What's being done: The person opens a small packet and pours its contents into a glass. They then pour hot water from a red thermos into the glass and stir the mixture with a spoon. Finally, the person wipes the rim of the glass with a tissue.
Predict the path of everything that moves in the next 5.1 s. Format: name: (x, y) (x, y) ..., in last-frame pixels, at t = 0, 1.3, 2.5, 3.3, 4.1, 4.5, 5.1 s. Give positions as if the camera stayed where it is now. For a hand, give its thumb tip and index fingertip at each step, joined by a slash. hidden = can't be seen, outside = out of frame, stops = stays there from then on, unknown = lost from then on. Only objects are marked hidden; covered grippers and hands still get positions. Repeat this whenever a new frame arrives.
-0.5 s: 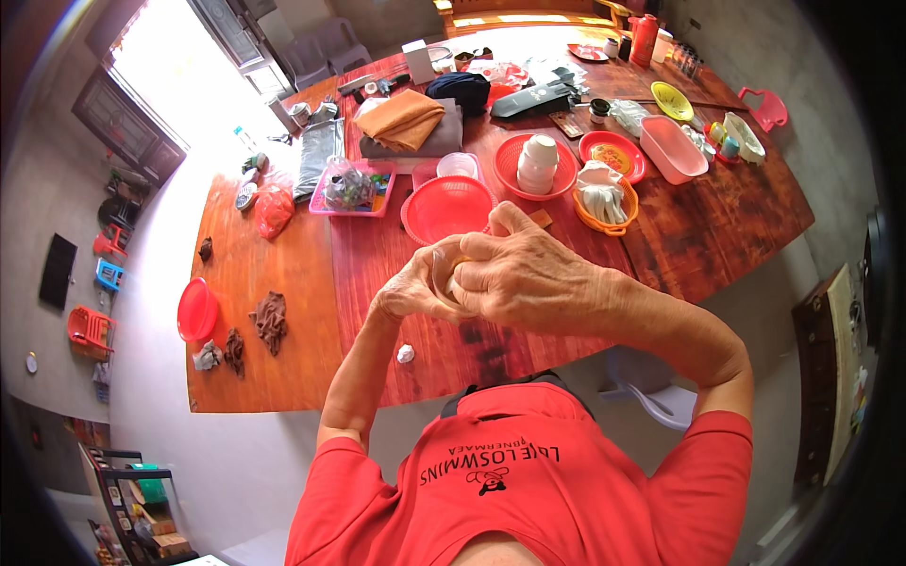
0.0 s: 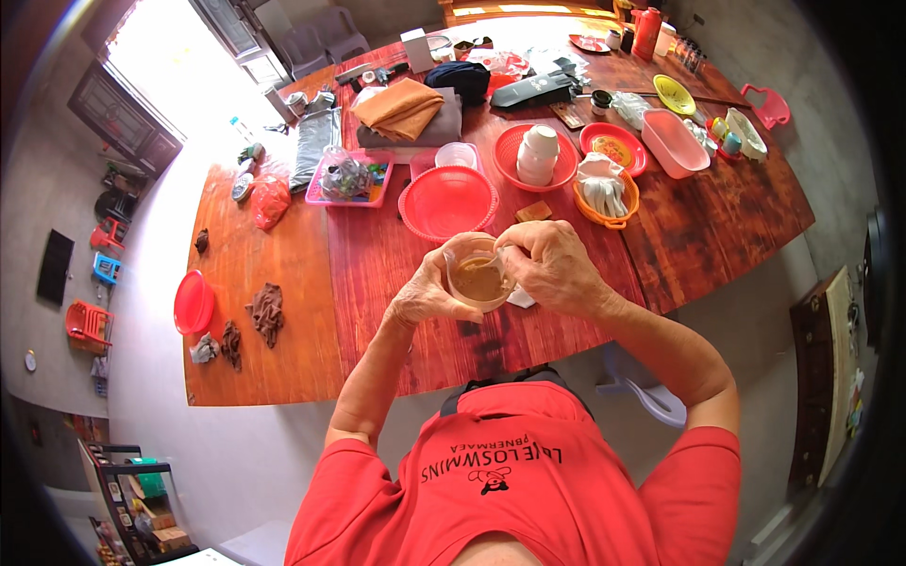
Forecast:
clear glass cup: (477, 273) (475, 292) (472, 311) (464, 310) (464, 314) (447, 300) (406, 279)
white spoon: (486, 262) (489, 283) (484, 300) (489, 287) (475, 304) (449, 276) (412, 274)
left hand: (481, 324)/(492, 242) (495, 324)/(475, 264) (493, 334)/(470, 282) (491, 335)/(459, 285) (484, 324)/(450, 292) (468, 303)/(433, 284) (422, 284)/(393, 269)
right hand: (506, 250)/(502, 251) (507, 280)/(505, 282) (500, 302)/(495, 296) (523, 310)/(517, 293) (492, 299)/(486, 296) (473, 289)/(464, 277) (421, 273)/(419, 271)

